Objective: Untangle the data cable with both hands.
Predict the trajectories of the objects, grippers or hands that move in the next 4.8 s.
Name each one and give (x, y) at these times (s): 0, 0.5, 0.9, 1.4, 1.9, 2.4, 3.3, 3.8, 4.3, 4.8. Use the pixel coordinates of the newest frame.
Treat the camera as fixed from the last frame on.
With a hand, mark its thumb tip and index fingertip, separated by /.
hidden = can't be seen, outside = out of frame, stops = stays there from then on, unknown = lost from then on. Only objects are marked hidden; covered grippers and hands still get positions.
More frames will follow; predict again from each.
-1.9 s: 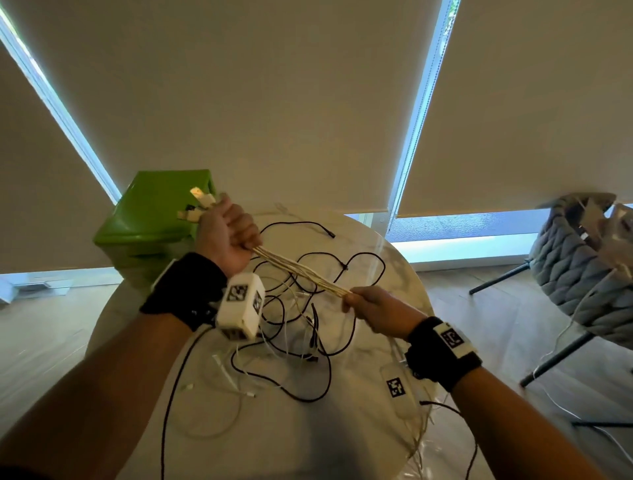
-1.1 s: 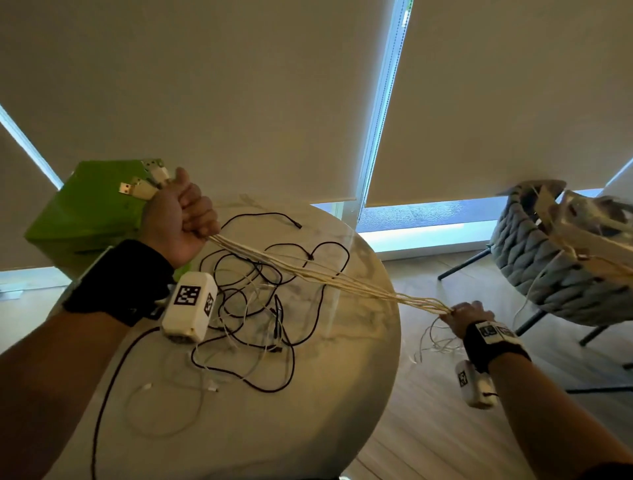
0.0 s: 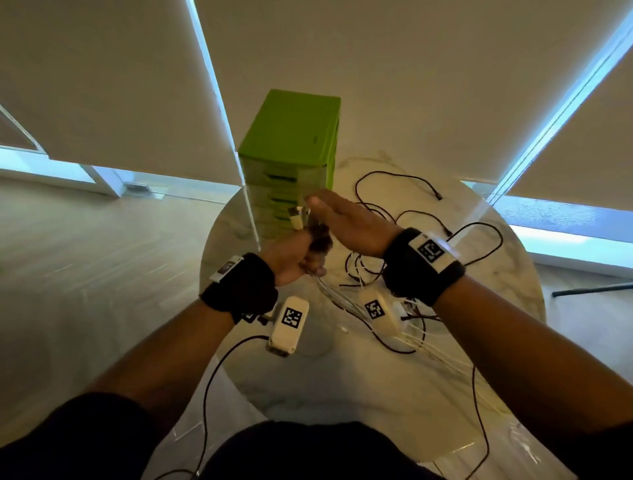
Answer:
bundle of white data cables: (331, 294) (252, 324) (265, 316) (292, 310) (296, 292) (355, 285) (351, 270) (368, 259) (399, 350) (491, 286)
single white data cable: hidden (283, 322) (301, 275) (296, 265) (354, 266) (391, 223) (427, 141) (434, 183) hidden hidden
left hand: (327, 228)/(324, 246) (259, 255)/(257, 274) (268, 257)/(265, 264) (278, 236)/(288, 244) (251, 218)/(256, 225) (370, 223)/(381, 223) (351, 152)/(364, 144) (409, 201)/(424, 193) (461, 247)/(459, 256) (548, 202)/(546, 237)
right hand: (311, 202)/(307, 214) (270, 321)/(294, 324) (292, 276)/(291, 282) (295, 274)/(298, 282) (397, 276)/(405, 286) (418, 209)/(413, 221) (417, 218)/(409, 224) (443, 140)/(429, 147) (523, 261)/(526, 201) (517, 296)/(493, 291)

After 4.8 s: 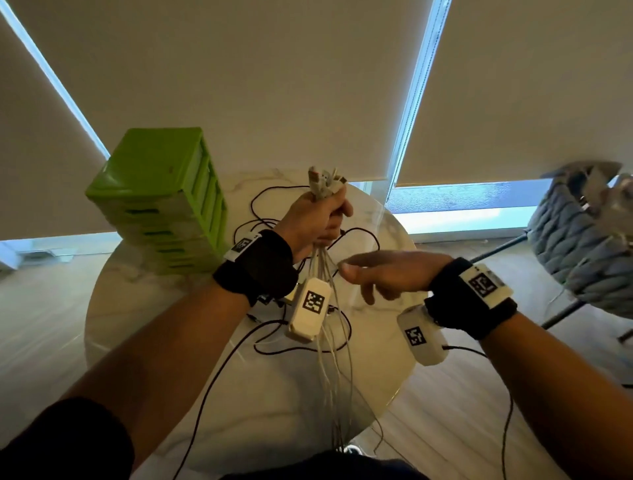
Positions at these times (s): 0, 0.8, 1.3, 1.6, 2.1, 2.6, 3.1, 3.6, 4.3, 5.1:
bundle of white data cables: (320, 267) (413, 193) (380, 242) (373, 242) (344, 224) (332, 209) (359, 234) (354, 186) (376, 179) (356, 234)
left hand: (344, 187)/(347, 215) (409, 124)/(396, 171) (391, 171)/(370, 194) (351, 169)/(367, 182) (344, 126)/(318, 158) (285, 99)/(270, 134) (383, 257)/(369, 237) (374, 150)/(364, 166) (398, 152)/(387, 172) (330, 167)/(328, 206)
right hand: (335, 270)/(335, 271) (434, 206)/(429, 211) (395, 189)/(386, 174) (307, 165)/(298, 154) (320, 253)/(317, 253) (403, 264)/(412, 278) (363, 236)/(364, 238) (403, 231)/(407, 253) (491, 257)/(498, 261) (355, 249)/(374, 265)

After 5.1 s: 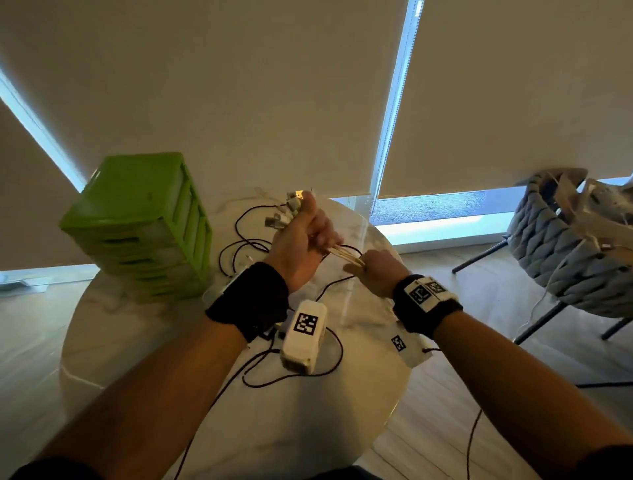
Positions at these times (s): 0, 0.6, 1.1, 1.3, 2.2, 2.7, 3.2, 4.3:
bundle of white data cables: (341, 254) (237, 308) (199, 339) (178, 353) (192, 363) (191, 350) (202, 317) (170, 301)
single white data cable: hidden hidden hidden hidden (226, 307) (208, 312) (206, 286) (200, 275)
left hand: (312, 192)/(311, 230) (214, 236)/(212, 271) (191, 275)/(166, 301) (184, 288)/(154, 310) (178, 296)/(191, 303) (195, 291)/(198, 296) (206, 269)/(201, 266) (141, 195)/(153, 222)
right hand: (341, 268)/(362, 284) (215, 233)/(192, 233) (126, 278)/(126, 281) (176, 276)/(178, 278) (228, 305)/(223, 308) (194, 287)/(193, 284) (188, 248)/(175, 249) (220, 275)/(210, 279)

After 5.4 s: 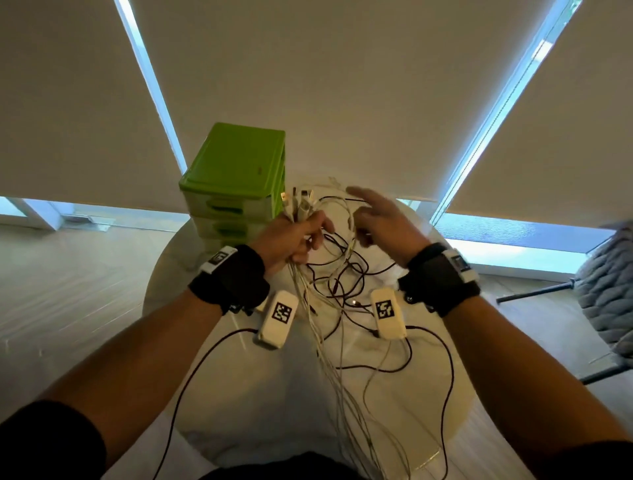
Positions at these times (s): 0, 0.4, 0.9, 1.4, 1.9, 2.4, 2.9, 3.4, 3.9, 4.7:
bundle of white data cables: (305, 297) (313, 281) (330, 289) (386, 293) (489, 296) (551, 312) (598, 320) (559, 325) (582, 324) (528, 369)
single white data cable: (346, 228) (358, 263) (420, 262) (491, 298) (561, 322) hidden hidden hidden hidden hidden
left hand: (322, 214)/(329, 234) (324, 188)/(339, 207) (328, 178)/(345, 194) (393, 176)/(411, 193) (510, 196)/(535, 218) (614, 225)/outside outside (615, 263)/(614, 306) outside (526, 307)/(534, 322)
right hand: (357, 214)/(349, 187) (344, 240)/(338, 247) (513, 285)/(499, 289) (563, 339)/(529, 332) (555, 317)/(544, 304) (495, 319)/(503, 330) (612, 336)/(608, 330) (499, 332)/(495, 338) (601, 340)/(594, 339) (543, 281)/(521, 279)

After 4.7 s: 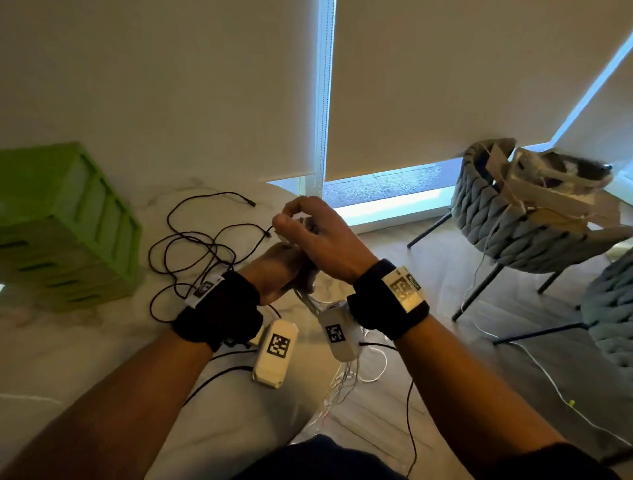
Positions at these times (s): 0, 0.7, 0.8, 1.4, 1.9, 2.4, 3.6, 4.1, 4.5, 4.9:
bundle of white data cables: (312, 302) (222, 315) (203, 295) (119, 281) (119, 319) (118, 347) (109, 318) (109, 323) (122, 324) (88, 315)
black data cable: (198, 252) (198, 252) (198, 252) (198, 252) (198, 252) (160, 265) (97, 276) (89, 278) (107, 289) (93, 258)
left hand: (317, 246)/(321, 257) (235, 239)/(237, 264) (176, 204)/(189, 241) (58, 226)/(79, 241) (67, 236)/(83, 256) (81, 273)/(90, 280) (93, 256)/(112, 269) (75, 249)/(91, 274) (117, 266)/(115, 271) (32, 231)/(42, 252)
right hand: (273, 218)/(278, 222) (197, 201)/(192, 210) (188, 241)/(176, 251) (148, 292)/(151, 313) (213, 301)/(222, 315) (206, 300)/(205, 298) (101, 252)/(83, 238) (84, 248)/(75, 249) (43, 244)/(36, 255) (98, 282)/(96, 272)

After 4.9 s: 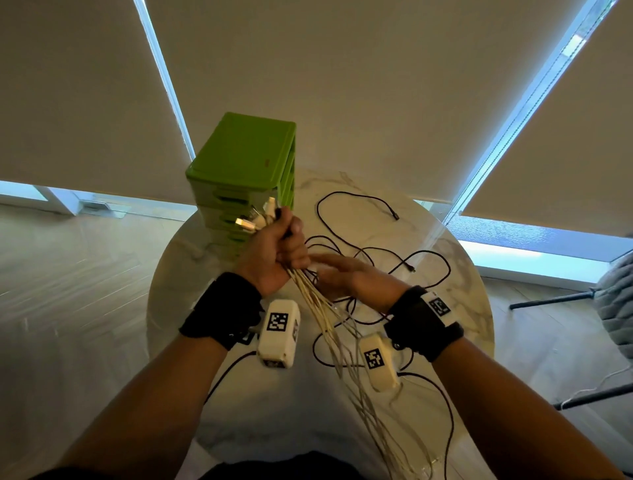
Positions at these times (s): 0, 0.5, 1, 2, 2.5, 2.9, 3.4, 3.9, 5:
bundle of white data cables: (312, 299) (288, 310) (314, 285) (296, 285) (291, 283) (277, 283) (261, 288) (310, 280) (371, 284)
black data cable: (366, 262) (357, 266) (340, 255) (335, 227) (331, 218) (317, 229) (314, 246) (335, 258) (376, 224)
left hand: (288, 207)/(300, 232) (297, 225)/(312, 217) (334, 204)/(342, 219) (329, 217)/(322, 204) (313, 207)/(305, 207) (284, 230)/(263, 227) (280, 238)/(265, 234) (356, 232)/(343, 234) (396, 167)/(414, 167)
right hand: (315, 268)/(302, 253) (378, 216)/(373, 230) (342, 234)/(337, 218) (345, 175)/(333, 182) (398, 151)/(380, 164) (436, 141)/(418, 145) (450, 125)/(428, 126) (365, 150)/(355, 161) (378, 240)/(371, 238)

